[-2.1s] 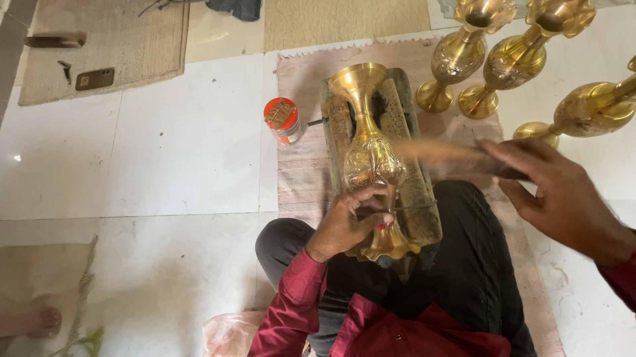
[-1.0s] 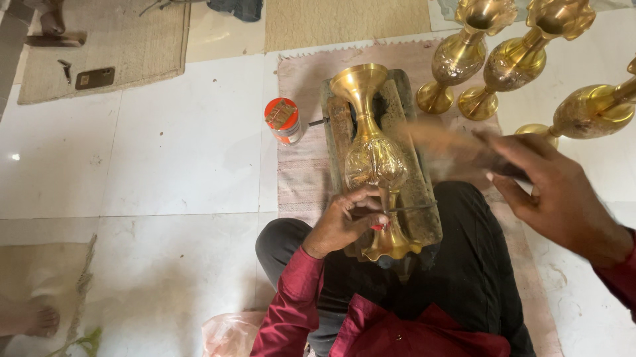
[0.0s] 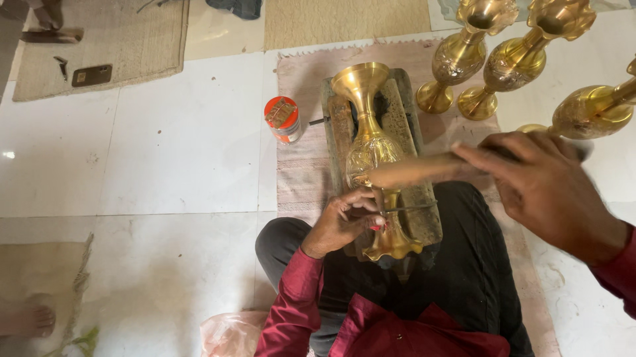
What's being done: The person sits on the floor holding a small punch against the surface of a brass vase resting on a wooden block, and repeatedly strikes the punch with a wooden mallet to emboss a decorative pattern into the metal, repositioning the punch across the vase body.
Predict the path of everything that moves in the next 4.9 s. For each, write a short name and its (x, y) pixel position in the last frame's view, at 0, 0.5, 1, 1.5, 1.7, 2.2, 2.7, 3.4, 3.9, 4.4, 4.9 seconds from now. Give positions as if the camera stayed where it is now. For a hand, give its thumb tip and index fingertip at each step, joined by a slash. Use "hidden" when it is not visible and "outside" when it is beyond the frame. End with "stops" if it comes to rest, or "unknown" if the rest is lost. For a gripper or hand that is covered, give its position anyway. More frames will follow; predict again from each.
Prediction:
wooden mallet stick: (475, 162) (475, 161) (456, 155) (457, 153) (472, 167) (426, 228) (422, 214) (467, 202) (408, 231) (424, 227) (454, 183)
small metal punch: (378, 201) (372, 202) (371, 203) (367, 204) (358, 203) (335, 206) (340, 206) (342, 199) (335, 205) (344, 209) (360, 212)
left hand: (377, 221)/(379, 196) (375, 223)/(377, 201) (374, 222)/(374, 209) (373, 224)/(370, 213) (366, 212)/(361, 199) (348, 212)/(332, 201) (357, 215)/(337, 201) (357, 212)/(348, 199) (346, 210)/(334, 200) (360, 218)/(345, 203) (370, 228)/(356, 206)
right hand: (497, 183)/(463, 153) (498, 185)/(458, 151) (480, 182)/(458, 137) (469, 180)/(453, 132) (491, 191)/(457, 154) (410, 254)/(422, 235) (407, 244)/(409, 227) (451, 242)/(463, 213) (401, 247)/(411, 226) (417, 259)/(419, 228) (476, 212)/(466, 164)

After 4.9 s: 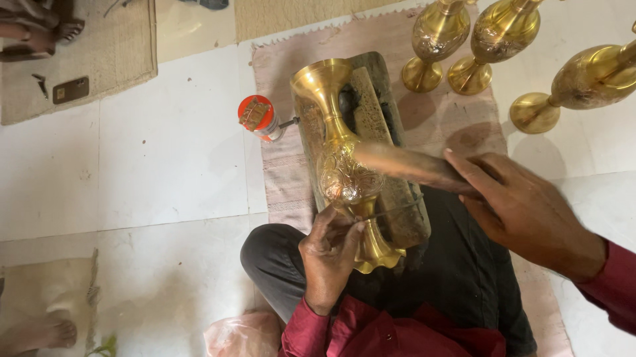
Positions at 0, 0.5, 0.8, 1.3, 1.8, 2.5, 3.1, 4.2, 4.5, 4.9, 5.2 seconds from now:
wooden mallet stick: (442, 174) (449, 163) (441, 157) (446, 161) (468, 169) (464, 178) (469, 163) (445, 162) (437, 172) (468, 152) (449, 145)
small metal punch: (347, 211) (338, 214) (340, 213) (348, 214) (362, 204) (380, 203) (371, 203) (350, 215) (345, 217) (338, 214) (335, 213)
left hand: (359, 227)/(342, 205) (355, 226)/(335, 208) (354, 225)/(335, 206) (360, 226)/(342, 202) (367, 222)/(357, 192) (377, 223)/(380, 189) (371, 220)/(367, 186) (367, 226)/(350, 208) (368, 226)/(346, 212) (353, 222)/(332, 204) (355, 221)/(333, 204)
right hand: (468, 203)/(454, 153) (462, 183)/(425, 157) (455, 186)/(417, 147) (460, 193)/(412, 164) (489, 193)/(453, 160) (488, 205)/(462, 160) (484, 188)/(448, 153) (463, 188)/(408, 160) (447, 203)/(399, 173) (475, 181)/(425, 152) (456, 171)/(413, 141)

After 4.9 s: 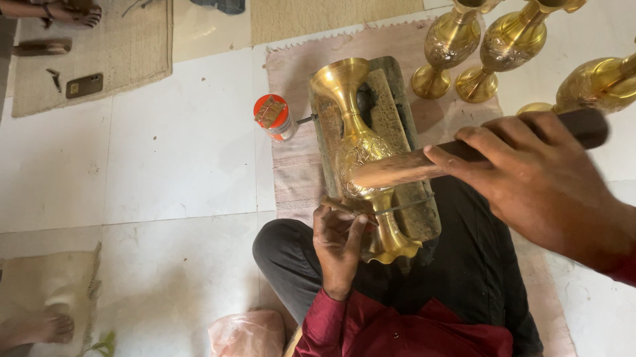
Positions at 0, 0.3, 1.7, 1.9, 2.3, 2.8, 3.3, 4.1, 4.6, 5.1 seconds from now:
wooden mallet stick: (479, 152) (461, 144) (481, 178) (488, 178) (469, 160) (427, 150) (417, 144) (399, 145) (451, 171) (495, 187)
small metal punch: (348, 211) (345, 210) (383, 202) (379, 202) (377, 201) (365, 199) (356, 205) (341, 211) (395, 202) (395, 205)
left hand: (363, 219)/(342, 202) (364, 219)/(343, 202) (378, 222)/(385, 199) (376, 219)/(382, 195) (371, 221)/(379, 202) (376, 219)/(369, 196) (370, 218)/(351, 196) (362, 219)/(345, 206) (387, 219)/(398, 191) (386, 219)/(397, 196)
right hand: (485, 180)/(437, 150) (467, 170)/(427, 139) (502, 204)/(483, 165) (503, 202)/(472, 163) (494, 191)/(468, 146) (461, 175)/(421, 136) (427, 168)/(373, 147) (420, 168)/(377, 140) (474, 197)/(458, 153) (512, 205)/(487, 176)

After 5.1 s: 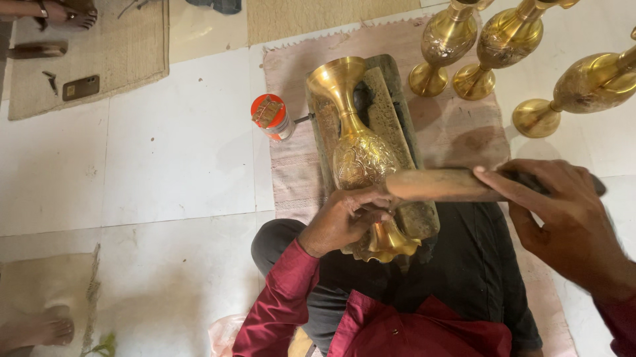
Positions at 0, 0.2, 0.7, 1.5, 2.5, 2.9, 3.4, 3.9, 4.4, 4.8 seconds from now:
wooden mallet stick: (493, 184) (492, 184) (493, 186) (490, 179) (460, 194) (492, 189) (476, 190) (478, 176) (495, 172) (489, 195)
small metal punch: (394, 203) (395, 203) (391, 202) (397, 200) (412, 197) (413, 196) (409, 193) (405, 193) (414, 191) (418, 192)
left hand: (384, 217)/(395, 195) (386, 217)/(398, 192) (382, 218)/(394, 190) (391, 218)/(401, 188) (399, 214)/(411, 186) (397, 211)/(412, 184) (400, 213)/(412, 183) (398, 213)/(406, 182) (403, 212)/(413, 184) (402, 215)/(412, 188)
right hand: (510, 202)/(484, 174) (510, 204)/(483, 174) (509, 203)/(484, 176) (510, 209)/(500, 167) (482, 221)/(463, 183) (500, 216)/(503, 174) (488, 220)/(484, 175) (483, 210)/(488, 168) (495, 214)/(501, 169) (496, 223)/(498, 183)

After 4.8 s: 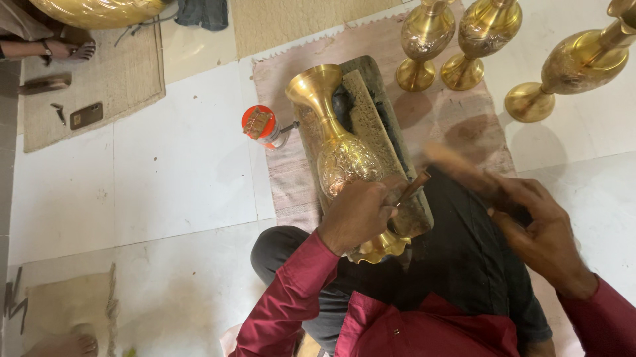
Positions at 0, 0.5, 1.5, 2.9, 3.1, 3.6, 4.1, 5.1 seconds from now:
wooden mallet stick: (484, 185) (458, 184) (425, 139) (449, 151) (457, 145) (436, 146) (446, 143) (454, 148)
small metal punch: (410, 189) (375, 185) (366, 198) (361, 200) (359, 200) (364, 199) stops
left hand: (396, 214)/(405, 185) (377, 205)/(369, 175) (372, 212)/(359, 184) (370, 216)/(361, 187) (369, 215)/(358, 188) (370, 215)/(363, 187) (370, 216)/(363, 186) (367, 217)/(366, 192)
right hand: (494, 214)/(492, 173) (480, 216)/(466, 173) (453, 167)/(423, 124) (463, 169)/(434, 138) (473, 163)/(432, 137) (465, 169)/(423, 138) (470, 161)/(430, 139) (480, 163)/(443, 131)

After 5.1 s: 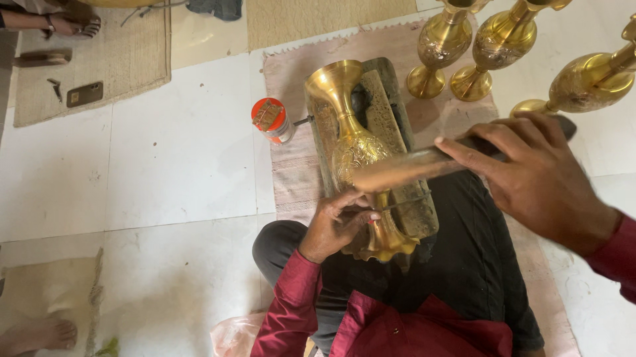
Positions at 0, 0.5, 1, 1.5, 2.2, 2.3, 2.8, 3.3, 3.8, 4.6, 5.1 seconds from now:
wooden mallet stick: (464, 155) (470, 153) (464, 177) (482, 176) (486, 178) (500, 169) (455, 189) (476, 164) (485, 170) (500, 156) (498, 161)
small metal punch: (370, 200) (370, 200) (393, 200) (397, 197) (397, 199) (397, 199) (399, 196) (405, 188) (408, 187) stops
left hand: (371, 217)/(372, 193) (372, 216)/(370, 191) (389, 221)/(396, 185) (391, 218)/(401, 182) (390, 219)/(403, 180) (390, 219)/(403, 182) (394, 216)/(401, 180) (400, 212)/(404, 170) stops
right hand: (488, 171)/(456, 137) (487, 177)/(451, 147) (474, 199)/(456, 159) (494, 198)/(484, 163) (497, 194)/(488, 165) (494, 194)/(499, 157) (475, 214)/(459, 171) (488, 193)/(482, 148) (496, 198)/(490, 159) (491, 197)/(491, 169) (493, 195)/(493, 164)

